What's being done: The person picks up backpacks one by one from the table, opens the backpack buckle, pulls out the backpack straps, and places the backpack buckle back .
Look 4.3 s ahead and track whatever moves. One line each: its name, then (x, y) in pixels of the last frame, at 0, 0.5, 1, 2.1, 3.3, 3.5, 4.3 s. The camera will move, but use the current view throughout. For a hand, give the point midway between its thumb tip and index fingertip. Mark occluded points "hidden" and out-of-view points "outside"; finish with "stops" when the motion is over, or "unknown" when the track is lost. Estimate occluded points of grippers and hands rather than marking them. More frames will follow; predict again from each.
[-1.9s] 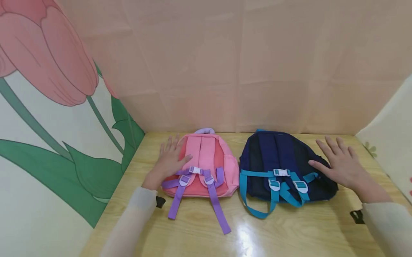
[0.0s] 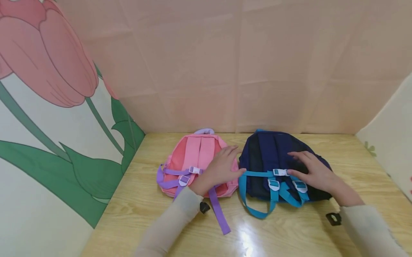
left hand: (251, 160) (263, 165) (274, 169) (284, 173) (282, 173) stops
right hand: (296, 164) (294, 168) (290, 171) stops

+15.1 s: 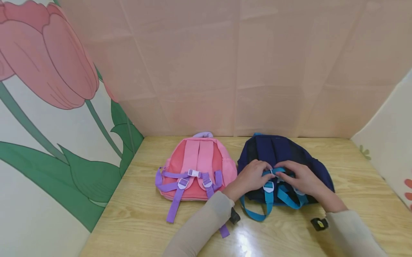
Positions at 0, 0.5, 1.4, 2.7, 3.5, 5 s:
right hand: (285, 172) (288, 170) (285, 172) (285, 172) (288, 170) (295, 169)

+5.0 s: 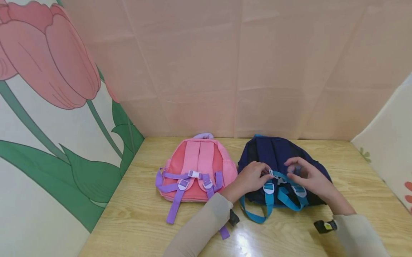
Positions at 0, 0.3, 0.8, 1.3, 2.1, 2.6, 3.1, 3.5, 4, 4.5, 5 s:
teal chest strap with white buckle: (274, 173) (273, 173) (272, 173) (273, 174) (276, 172) (279, 172) (282, 172) (283, 172) (285, 172) (287, 172) (290, 173)
right hand: (296, 170) (289, 173) (283, 176) (282, 177) (285, 175) (288, 174) (291, 175) (293, 175) (296, 175) (298, 175) (301, 176)

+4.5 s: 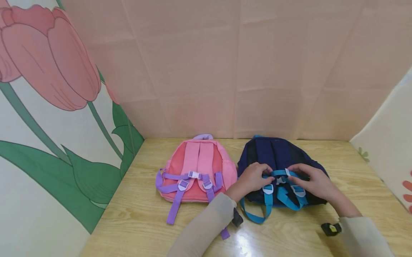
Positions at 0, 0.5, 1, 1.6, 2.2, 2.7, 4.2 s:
teal chest strap with white buckle: (286, 172) (289, 173) (292, 172) (295, 173) (297, 173) (299, 174) (297, 177)
left hand: (281, 177) (281, 177) (281, 177) (281, 177) (282, 177) (282, 177) (270, 173)
right hand: (297, 175) (300, 176) (304, 175) (309, 176) (313, 176) (315, 177) (311, 170)

